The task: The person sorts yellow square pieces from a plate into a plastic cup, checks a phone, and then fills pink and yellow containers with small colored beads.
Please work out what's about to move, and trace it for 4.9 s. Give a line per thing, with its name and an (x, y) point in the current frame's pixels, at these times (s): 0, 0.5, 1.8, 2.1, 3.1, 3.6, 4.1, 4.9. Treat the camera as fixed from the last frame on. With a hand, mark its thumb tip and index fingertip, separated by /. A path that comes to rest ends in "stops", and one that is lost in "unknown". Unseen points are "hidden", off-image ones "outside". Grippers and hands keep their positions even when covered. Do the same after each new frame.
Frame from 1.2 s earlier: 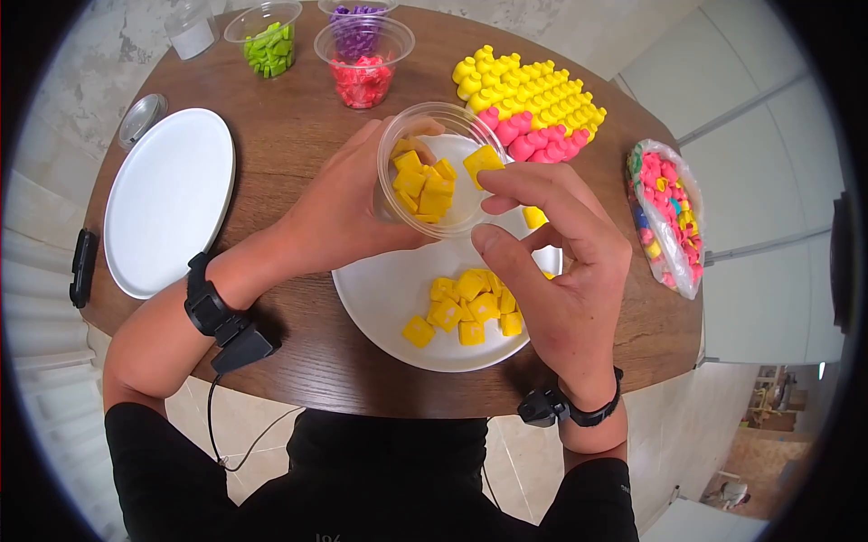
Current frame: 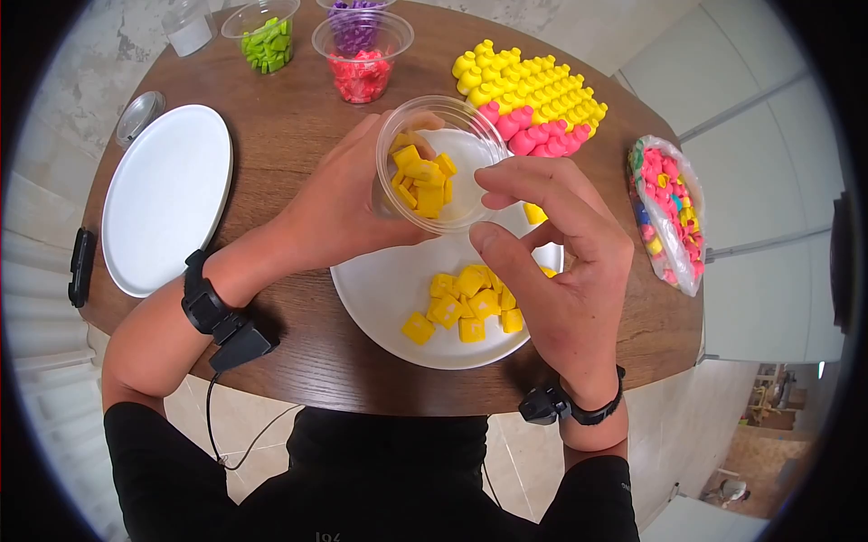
left hand: (425, 233)/(436, 124) (425, 232)/(436, 123) (429, 233)/(438, 126) (428, 233)/(438, 128) (426, 233)/(438, 130) (422, 235)/(435, 141) (422, 234)/(434, 147) (425, 232)/(437, 130)

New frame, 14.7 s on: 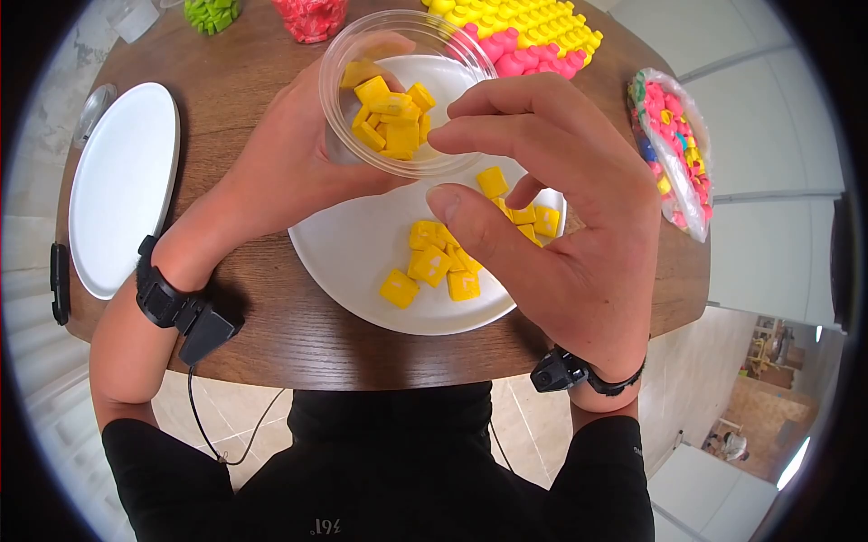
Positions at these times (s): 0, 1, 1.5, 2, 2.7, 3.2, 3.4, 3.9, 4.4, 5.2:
clear plastic cup with yellow pieces: hidden hidden hidden (402, 95) (408, 94) (415, 95) (422, 109) (419, 106) (419, 105) (394, 104)

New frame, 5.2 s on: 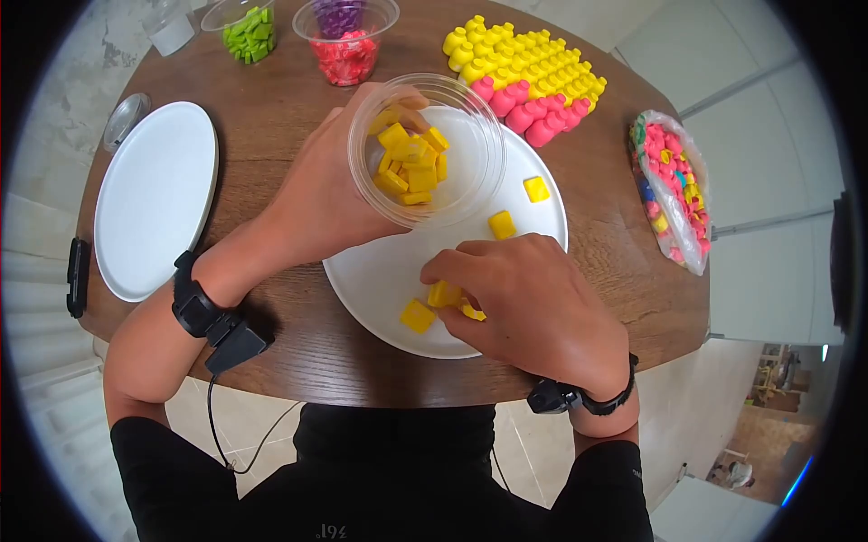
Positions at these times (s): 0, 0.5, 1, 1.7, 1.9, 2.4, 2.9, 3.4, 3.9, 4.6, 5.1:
yellow square piece: (443, 293) (450, 262) (458, 219) (462, 214) (450, 206) (451, 179) stops
right hand: (458, 303)/(447, 282) (465, 294)/(467, 281) (479, 236)/(479, 222) (466, 231)/(471, 213) (465, 231)/(468, 206) (460, 236)/(461, 224) (457, 240)/(469, 229) (458, 241)/(469, 229) (460, 240)/(470, 231) (447, 281)/(461, 274) (447, 287)/(452, 276)

